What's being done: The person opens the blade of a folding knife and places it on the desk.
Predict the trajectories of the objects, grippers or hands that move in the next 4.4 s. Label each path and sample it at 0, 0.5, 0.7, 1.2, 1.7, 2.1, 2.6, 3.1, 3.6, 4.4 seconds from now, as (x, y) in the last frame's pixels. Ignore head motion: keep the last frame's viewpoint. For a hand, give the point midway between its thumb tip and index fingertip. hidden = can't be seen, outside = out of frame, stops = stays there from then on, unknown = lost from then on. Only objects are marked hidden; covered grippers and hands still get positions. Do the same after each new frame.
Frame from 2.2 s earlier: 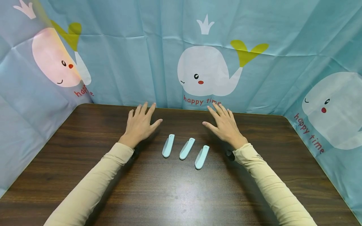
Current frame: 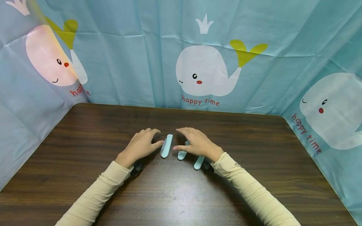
light blue folding knife: (167, 146) (167, 146) (167, 146) (167, 146) (168, 147) (168, 148) (169, 148) (170, 144) (175, 143) (181, 148)
left hand: (157, 138) (158, 145) (158, 147) (159, 148) (160, 149) (160, 150) (160, 151) (161, 148) (164, 147) (171, 150)
right hand: (171, 140) (167, 144) (166, 145) (165, 145) (166, 144) (168, 143) (169, 143) (172, 136) (177, 136) (186, 142)

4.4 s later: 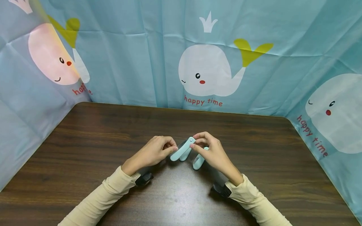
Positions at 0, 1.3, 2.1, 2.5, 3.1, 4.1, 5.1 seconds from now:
light blue folding knife: (183, 149) (187, 149) (190, 149) (190, 147) (190, 148) (192, 145) (192, 145)
right hand: (188, 143) (186, 146) (188, 147) (187, 146) (185, 150) (187, 148) (186, 146)

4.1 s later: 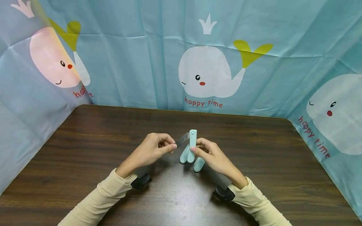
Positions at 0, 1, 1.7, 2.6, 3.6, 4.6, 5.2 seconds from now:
light blue folding knife: (192, 146) (192, 146) (193, 147) (193, 144) (195, 146) (195, 140) (197, 143)
left hand: (172, 149) (172, 152) (169, 150) (165, 146) (166, 145) stops
right hand: (187, 149) (186, 148) (187, 151) (188, 147) (191, 149) (193, 142) (193, 146)

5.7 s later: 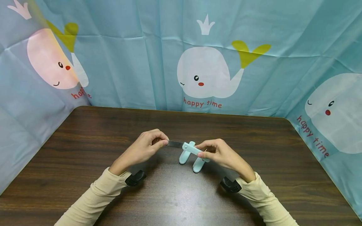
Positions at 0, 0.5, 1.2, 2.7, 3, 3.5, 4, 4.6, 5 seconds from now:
light blue folding knife: (196, 151) (194, 152) (196, 149) (193, 135) (193, 134) (193, 134) stops
left hand: (164, 144) (163, 143) (164, 145) (163, 137) (163, 136) (162, 134) (163, 132) (164, 135) (167, 140)
right hand: (193, 154) (191, 155) (196, 152) (196, 137) (196, 136) (195, 135) (195, 132) (194, 137) (192, 143)

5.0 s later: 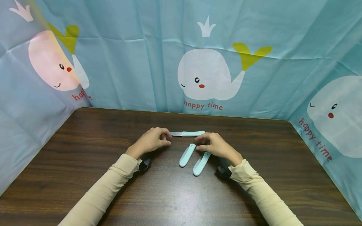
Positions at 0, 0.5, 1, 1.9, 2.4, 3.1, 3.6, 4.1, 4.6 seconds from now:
left hand: (167, 142) (172, 153) (177, 164) (176, 166) (176, 167) (177, 164) (179, 160) stops
right hand: (192, 145) (189, 149) (189, 149) (190, 149) (193, 153) (193, 152) (192, 149) (192, 151) (191, 152)

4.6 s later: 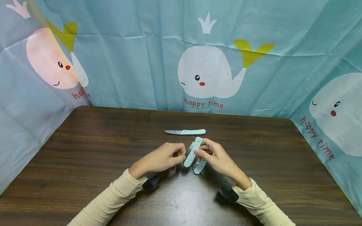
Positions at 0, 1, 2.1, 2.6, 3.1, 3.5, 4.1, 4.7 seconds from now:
light blue folding knife: (193, 152) (194, 151) (198, 154) (197, 150) (198, 150) (200, 148) (201, 142) (202, 141)
left hand: (180, 160) (182, 159) (180, 158) (183, 155) (181, 156) (178, 154) (175, 150) (173, 148)
right hand: (192, 151) (191, 151) (192, 156) (190, 154) (191, 155) (194, 153) (197, 147) (200, 146)

